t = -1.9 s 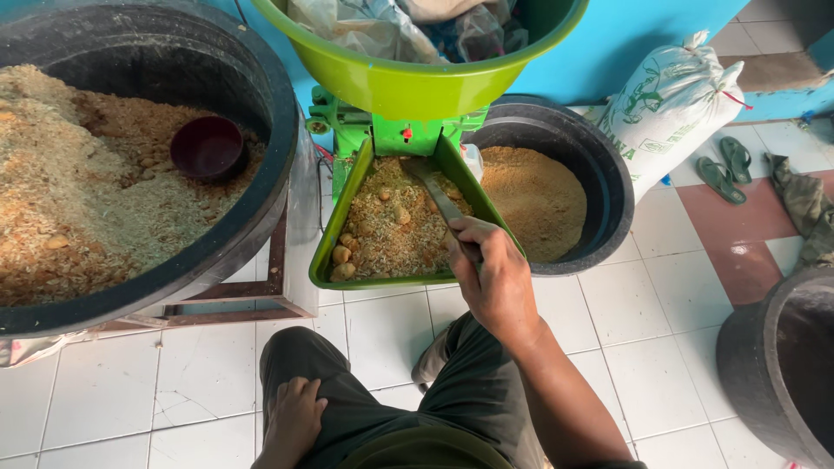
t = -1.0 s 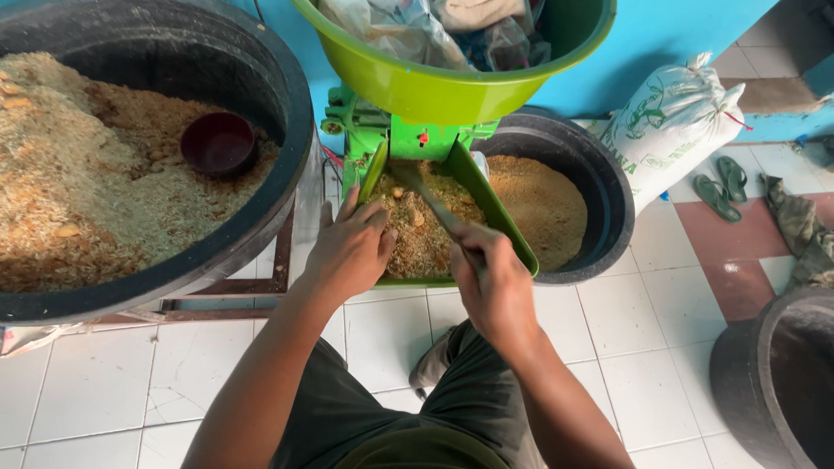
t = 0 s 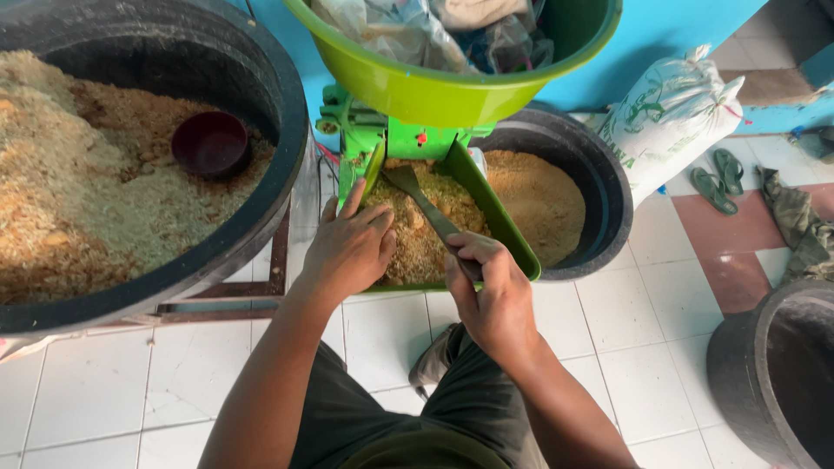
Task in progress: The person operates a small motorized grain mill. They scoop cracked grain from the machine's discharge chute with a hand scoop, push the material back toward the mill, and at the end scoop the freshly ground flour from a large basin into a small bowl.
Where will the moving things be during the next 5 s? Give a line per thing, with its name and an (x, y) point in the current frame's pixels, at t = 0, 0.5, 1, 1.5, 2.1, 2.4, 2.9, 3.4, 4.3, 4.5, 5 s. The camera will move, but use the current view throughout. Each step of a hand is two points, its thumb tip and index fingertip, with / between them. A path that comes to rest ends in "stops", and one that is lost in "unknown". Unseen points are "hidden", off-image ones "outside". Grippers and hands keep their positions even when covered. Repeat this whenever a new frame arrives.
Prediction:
wooden spatula: (434, 215) (430, 215) (524, 238) (470, 210) (458, 218) (442, 205) (507, 231) (475, 212) (468, 220) (452, 221) (440, 229)
left hand: (388, 236)/(385, 220) (387, 235)/(386, 218) (420, 242)/(421, 224) (406, 241)/(402, 236) (415, 241)/(397, 226) (405, 235)/(395, 216) (416, 238)/(407, 223) (413, 235)/(404, 222) (410, 234)/(400, 214) (405, 232)/(398, 213) (402, 236)/(397, 217)
right hand: (451, 260)/(471, 251) (442, 255)/(456, 248) (573, 268)/(605, 255) (490, 252)/(507, 248) (487, 258)/(508, 252) (452, 243)/(465, 236) (535, 256)/(559, 245) (492, 246)/(512, 241) (498, 256)/(522, 248) (479, 262)/(503, 256) (455, 263)/(472, 258)

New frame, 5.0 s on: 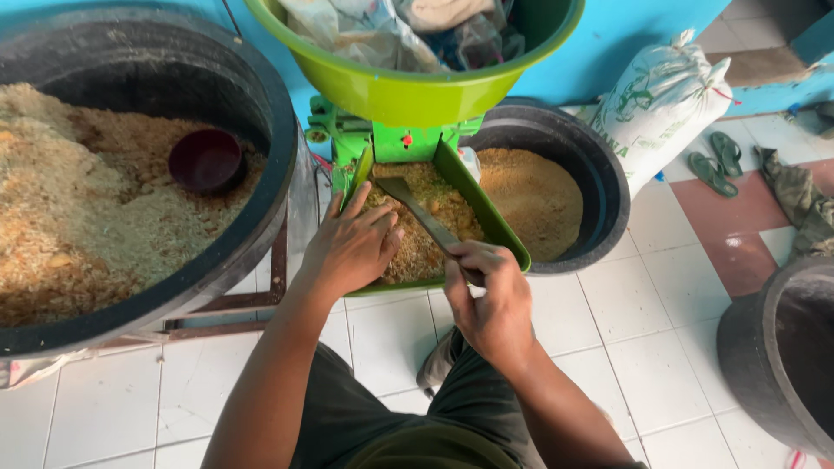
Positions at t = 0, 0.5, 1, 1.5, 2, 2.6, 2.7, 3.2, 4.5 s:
wooden spatula: (430, 224) (515, 228) (465, 208) (454, 210) (468, 215) (450, 205) (444, 200) (506, 246) (448, 209)
right hand: (447, 256)/(462, 249) (560, 258)/(595, 242) (489, 246)/(507, 237) (476, 252)/(491, 244) (488, 254)/(504, 250) (463, 242)/(473, 236) (453, 239)/(464, 231) (552, 271)/(585, 261) (469, 242)/(488, 235)

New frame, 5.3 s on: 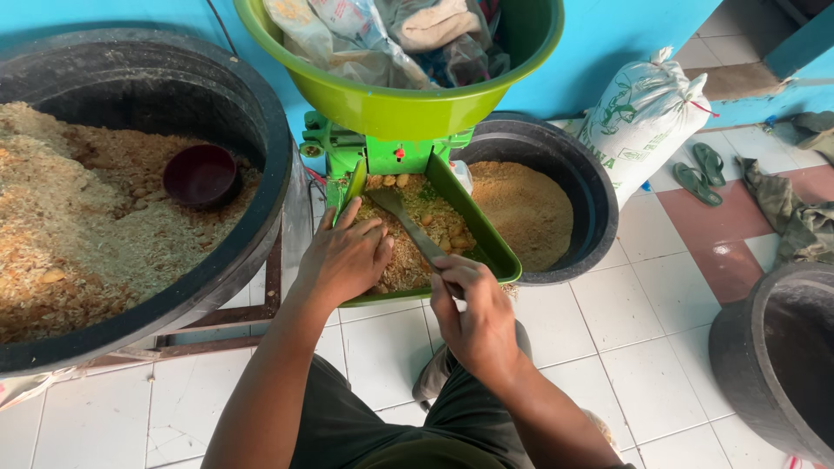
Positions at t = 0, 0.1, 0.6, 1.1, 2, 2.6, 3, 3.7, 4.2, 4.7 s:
wooden spatula: (416, 234) (414, 235) (421, 221) (453, 236) (450, 221) (454, 232) (439, 213) (489, 232) (535, 262) (539, 278)
left hand: (388, 240)/(381, 229) (387, 241)/(382, 230) (386, 245)/(382, 233) (385, 247)/(383, 233) (385, 249)/(382, 235) (383, 249)/(381, 236) (381, 249)/(382, 233) (381, 252)/(382, 240) (375, 221)/(377, 226) (392, 186)/(392, 192)
right hand: (434, 273)/(448, 269) (433, 277)/(445, 271) (432, 268)/(441, 260) (471, 272)/(484, 271) (468, 262)/(480, 257) (476, 264)/(489, 263) (445, 245)/(458, 237) (547, 253)/(580, 241) (600, 295)/(639, 290) (601, 320)/(635, 315)

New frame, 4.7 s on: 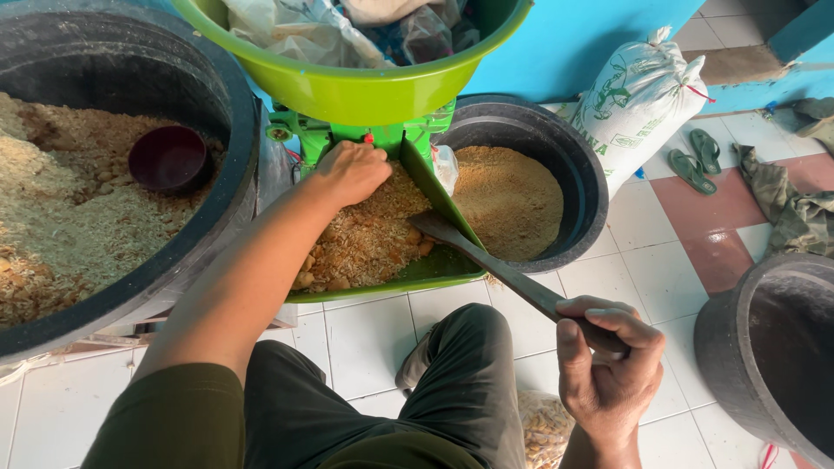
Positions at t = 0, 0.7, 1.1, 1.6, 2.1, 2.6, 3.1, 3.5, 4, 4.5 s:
wooden spatula: (506, 274) (450, 232) (440, 234) (407, 213) (391, 226) (386, 224) (401, 225) (381, 222) (392, 216) (415, 210)
left hand: (367, 171)/(367, 177) (349, 185)/(348, 188) (334, 235)/(340, 222) (328, 252)/(327, 244) (318, 244)/(321, 239) (317, 235)/(318, 238) (328, 198)/(338, 191) (318, 221)/(332, 207) (318, 226)/(335, 204) (325, 230)/(335, 206)
right hand: (568, 320)/(604, 315) (477, 265)/(503, 254) (455, 262)/(481, 257) (428, 254)/(443, 247) (417, 265)/(435, 258) (404, 261)/(420, 256) (433, 269)/(453, 260) (403, 265)/(419, 258) (409, 262)/(424, 255) (442, 269)/(455, 256)

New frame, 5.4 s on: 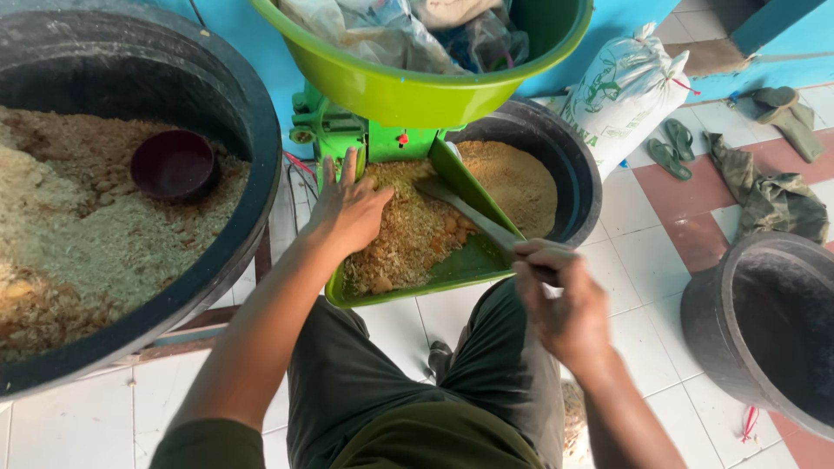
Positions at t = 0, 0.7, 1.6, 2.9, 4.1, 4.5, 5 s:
wooden spatula: (487, 227) (461, 209) (421, 215) (434, 217) (432, 215) (447, 212) (468, 230)
left hand: (369, 206)/(390, 186) (369, 227)/(378, 208) (369, 224)/(364, 221) (369, 228)/(365, 224) (361, 233)/(363, 222) (361, 230)/(364, 220) (364, 224)/(369, 210)
right hand: (522, 269)/(542, 261) (493, 242)/(515, 234) (458, 264)/(473, 255) (465, 264)/(489, 258) (449, 262)/(477, 257) (458, 248)/(486, 247) (485, 267)/(512, 264)

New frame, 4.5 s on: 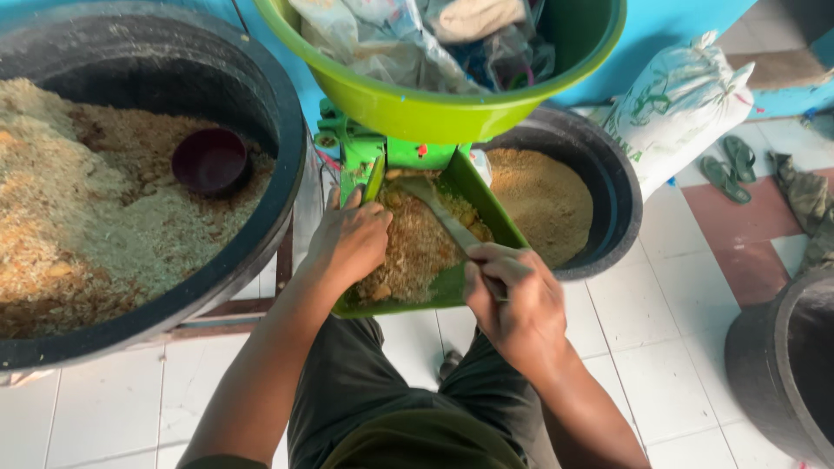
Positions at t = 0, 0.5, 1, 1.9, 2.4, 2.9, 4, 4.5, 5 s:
wooden spatula: (453, 228) (477, 247) (467, 230) (498, 234) (479, 235) (477, 236) (457, 220) (476, 223) (467, 223)
left hand: (377, 235)/(381, 226) (380, 229)/(387, 216) (380, 227)/(386, 214) (379, 228)/(391, 213) (381, 229)/(394, 207) (381, 229)/(392, 208) stops
right hand: (463, 266)/(490, 268) (493, 287)/(520, 287) (481, 277)/(498, 274) (530, 278)/(551, 273) (499, 280)/(519, 278) (487, 279)/(506, 279) (468, 262)/(474, 243) (489, 272)/(492, 245) (476, 265)/(479, 244)

